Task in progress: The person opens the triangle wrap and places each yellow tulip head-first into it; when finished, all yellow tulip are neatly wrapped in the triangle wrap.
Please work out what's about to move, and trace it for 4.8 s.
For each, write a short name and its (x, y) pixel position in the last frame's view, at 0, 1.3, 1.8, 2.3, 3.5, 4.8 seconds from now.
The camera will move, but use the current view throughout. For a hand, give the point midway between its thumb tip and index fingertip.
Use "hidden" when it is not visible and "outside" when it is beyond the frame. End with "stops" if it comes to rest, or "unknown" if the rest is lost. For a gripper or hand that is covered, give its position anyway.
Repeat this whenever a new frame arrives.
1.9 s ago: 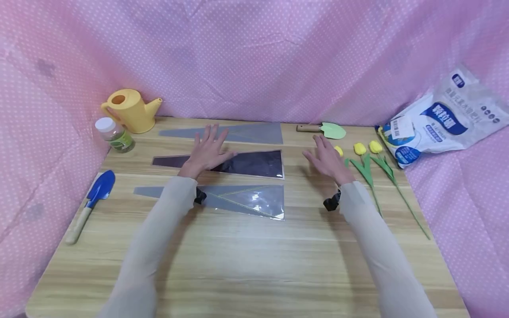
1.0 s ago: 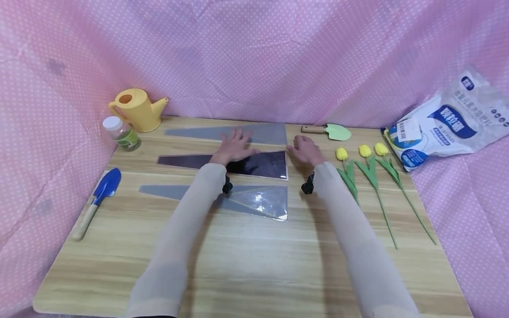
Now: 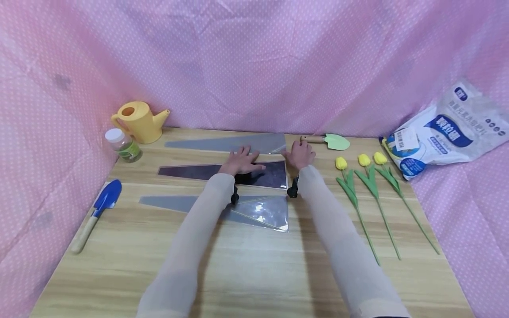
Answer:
left hand: (260, 158) (260, 153) (265, 140) (263, 142) (263, 142) (264, 147)
right hand: (287, 151) (280, 131) (279, 130) (276, 131) (272, 130) (271, 136)

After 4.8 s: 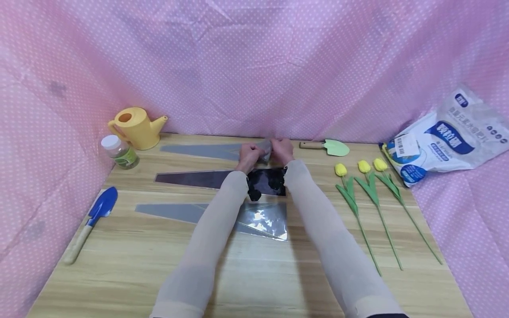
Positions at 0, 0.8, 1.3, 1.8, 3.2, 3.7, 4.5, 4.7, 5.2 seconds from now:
right hand: (270, 142) (274, 143) (275, 145) (284, 138) (372, 181) (370, 209) (362, 226) (363, 227) (358, 225)

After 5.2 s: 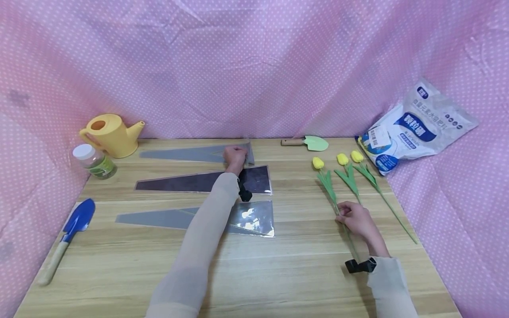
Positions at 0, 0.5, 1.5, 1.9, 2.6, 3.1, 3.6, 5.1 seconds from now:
yellow tulip: (336, 205) (330, 202) (321, 195) (321, 189) (318, 176) (320, 161) (319, 152) (299, 140)
right hand: (338, 214) (330, 210) (318, 203) (315, 197) (311, 181) (308, 166) (307, 153) (285, 140)

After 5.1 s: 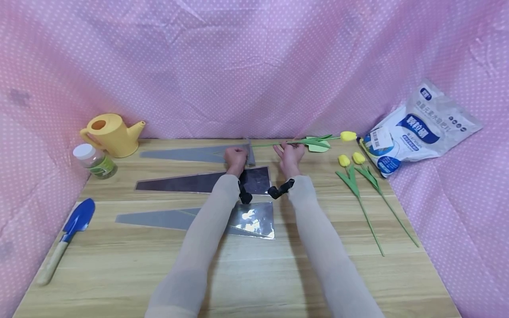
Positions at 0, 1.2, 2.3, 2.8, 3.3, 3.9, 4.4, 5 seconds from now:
yellow tulip: (301, 141) (299, 138) (284, 140) (284, 140) (273, 142) (269, 144) (263, 144) (261, 145)
left hand: (244, 153) (248, 146) (256, 144) (254, 145) (254, 144) stops

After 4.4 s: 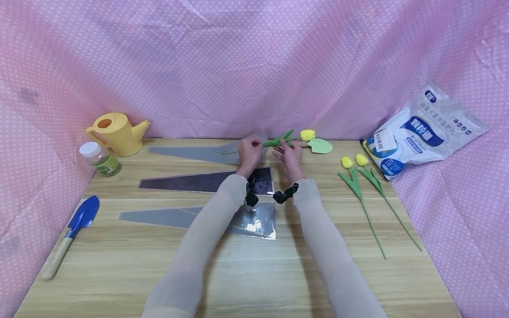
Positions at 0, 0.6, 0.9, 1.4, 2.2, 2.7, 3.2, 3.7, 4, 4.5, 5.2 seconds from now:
grey translucent triangle wrap: (219, 155) (218, 155) (219, 154) (218, 155) (219, 154) (220, 154) (223, 154) (226, 153) stops
yellow tulip: (266, 144) (264, 145) (259, 145) (257, 147) (251, 148) (247, 149) (247, 150) (249, 149) (252, 149) stops
left hand: (259, 143) (259, 142) (260, 142) (260, 141) (261, 140) (265, 140) (261, 134) (243, 143) (240, 150) stops

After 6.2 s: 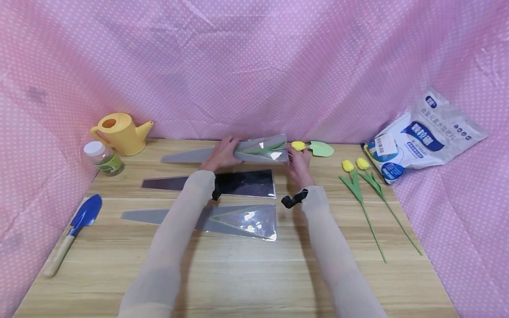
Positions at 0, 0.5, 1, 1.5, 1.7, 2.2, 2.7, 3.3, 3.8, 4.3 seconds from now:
yellow tulip: (256, 151) (254, 152) (250, 153) (247, 152) (246, 152) (242, 152) (239, 151) (238, 152) (236, 153) (231, 152)

